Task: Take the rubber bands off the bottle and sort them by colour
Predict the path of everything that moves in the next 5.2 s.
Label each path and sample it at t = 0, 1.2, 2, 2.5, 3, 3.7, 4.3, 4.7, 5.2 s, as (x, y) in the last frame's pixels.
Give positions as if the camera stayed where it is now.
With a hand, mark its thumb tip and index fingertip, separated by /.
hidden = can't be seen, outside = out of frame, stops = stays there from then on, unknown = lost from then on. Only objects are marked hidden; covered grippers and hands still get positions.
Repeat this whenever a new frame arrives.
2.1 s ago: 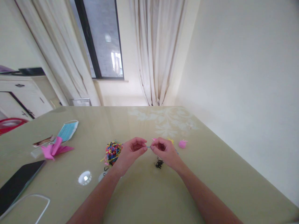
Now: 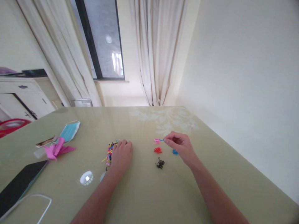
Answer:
blue rubber band: (162, 140) (163, 136) (164, 133) (164, 133) (161, 136) (152, 149) (154, 149) (151, 151) (154, 150)
left hand: (131, 147)/(131, 147) (138, 140)/(139, 139) unknown
right hand: (164, 139)/(164, 142) (166, 137)/(167, 140) (167, 134)/(167, 136) (166, 134)/(166, 136) (164, 137)/(164, 139) (153, 150)/(154, 152) (155, 149)/(155, 149) (153, 153)/(154, 155) (155, 150)/(155, 151)

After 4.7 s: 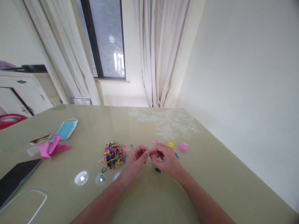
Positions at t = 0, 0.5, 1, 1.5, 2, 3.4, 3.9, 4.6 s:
left hand: (151, 150)/(150, 154) (153, 154)/(151, 152) (150, 152)/(147, 147) (154, 154)/(152, 152) (150, 151)/(148, 149) (151, 155)/(148, 151) (148, 154)/(148, 154) (152, 157)/(150, 156)
right hand: (152, 156)/(153, 158) (154, 153)/(154, 153) (153, 156)/(153, 156) (153, 154)/(154, 155) (153, 156)/(153, 156) (150, 154)/(152, 156) (147, 161)/(150, 160) (150, 157)/(153, 158)

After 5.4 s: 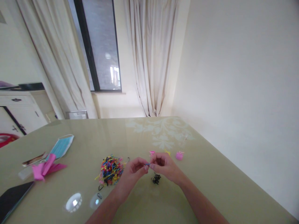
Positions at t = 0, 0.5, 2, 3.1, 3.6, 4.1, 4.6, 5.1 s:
black rubber band: (128, 159) (128, 159) (128, 159) (141, 155) (147, 162) (154, 159) (154, 176) (150, 181)
left hand: (150, 167)/(149, 166) (148, 163)/(147, 164) (126, 160)/(128, 160) (139, 155)/(139, 159) (146, 162)/(146, 163) (127, 160)/(127, 159) (124, 158)/(125, 159) (127, 154)/(127, 157)
right hand: (148, 166)/(151, 167) (150, 164)/(150, 165) (168, 151)/(168, 154) (155, 154)/(156, 155) (147, 161)/(149, 164) (155, 157)/(155, 160) (156, 175)/(158, 179) (149, 166)/(150, 169)

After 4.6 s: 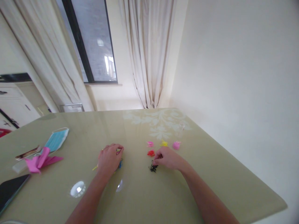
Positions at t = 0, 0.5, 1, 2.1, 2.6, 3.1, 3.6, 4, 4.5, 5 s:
black rubber band: (152, 164) (148, 170) stops
yellow rubber band: hidden (126, 147) (141, 152) (164, 141) hidden hidden hidden hidden hidden hidden
yellow rubber band: hidden hidden hidden hidden (138, 151) (143, 153) (162, 141) (163, 141) hidden hidden
pale pink rubber band: hidden hidden hidden hidden hidden hidden (136, 150) (131, 151) (140, 153) (154, 143)
left hand: (122, 149)/(123, 150) (125, 145)/(125, 148) (141, 151)/(141, 153) (124, 147)/(128, 149) (139, 150)/(139, 149) (142, 152)/(142, 151) (138, 151)/(137, 149) (139, 151)/(138, 150) (141, 152)/(141, 151) (130, 150)/(131, 150)
right hand: (154, 164)/(155, 167) (147, 156)/(148, 158) (141, 154)/(141, 157) (167, 141)/(165, 143) (146, 148)/(146, 146) (144, 151)/(145, 153) (163, 139)/(165, 138) (166, 139)/(165, 141) (152, 146)/(151, 145) (155, 142)/(155, 145)

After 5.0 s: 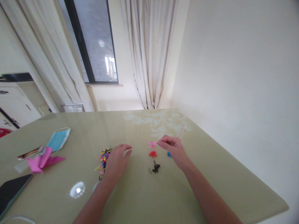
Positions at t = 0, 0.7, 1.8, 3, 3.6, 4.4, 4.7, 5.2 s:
blue rubber band: hidden hidden hidden (145, 150) (165, 141) hidden hidden hidden
pink rubber band: hidden hidden hidden hidden hidden (142, 153) (146, 155) (160, 139)
left hand: (131, 151)/(132, 150) (124, 147)/(124, 150) (120, 152)/(122, 155) (141, 150)/(141, 151) (125, 152)/(126, 154) (143, 153)/(142, 151) (147, 156)/(146, 154) (125, 151)/(126, 149)
right hand: (157, 143)/(157, 145) (153, 144)/(152, 146) (161, 138)/(160, 141) (148, 150)/(150, 152) (167, 141)/(168, 145) (153, 149)/(154, 150) (147, 155)/(147, 157) (162, 140)/(161, 143)

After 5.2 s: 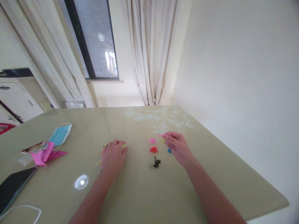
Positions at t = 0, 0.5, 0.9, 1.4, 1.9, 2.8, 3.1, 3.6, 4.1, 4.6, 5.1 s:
pink rubber band: (161, 135) (154, 137) (152, 141) (152, 141) hidden hidden hidden hidden hidden hidden hidden
pink rubber band: hidden hidden (131, 142) (139, 146) (145, 148) (164, 136) (157, 136) (153, 141) hidden hidden hidden
black rubber band: hidden (127, 152) (127, 152) hidden hidden hidden hidden hidden (145, 151) (161, 140) (163, 140)
left hand: (126, 147)/(127, 145) (123, 147)/(124, 149) (130, 141)/(132, 143) (141, 145)/(140, 144) (145, 149)/(144, 148) (129, 150)/(130, 148) (126, 148)/(129, 148) (126, 150)/(127, 151) (147, 151)/(146, 153) (128, 151)/(129, 149) (124, 148)/(127, 147)
right hand: (163, 136)/(162, 139) (156, 136)/(156, 139) (153, 139)/(152, 142) (152, 140)/(151, 143) (146, 147)/(147, 149) (165, 134)/(164, 137) (159, 136)/(159, 139) (154, 139)/(153, 143) (147, 148)/(147, 153) (164, 138)/(165, 142) (166, 140)/(167, 144)

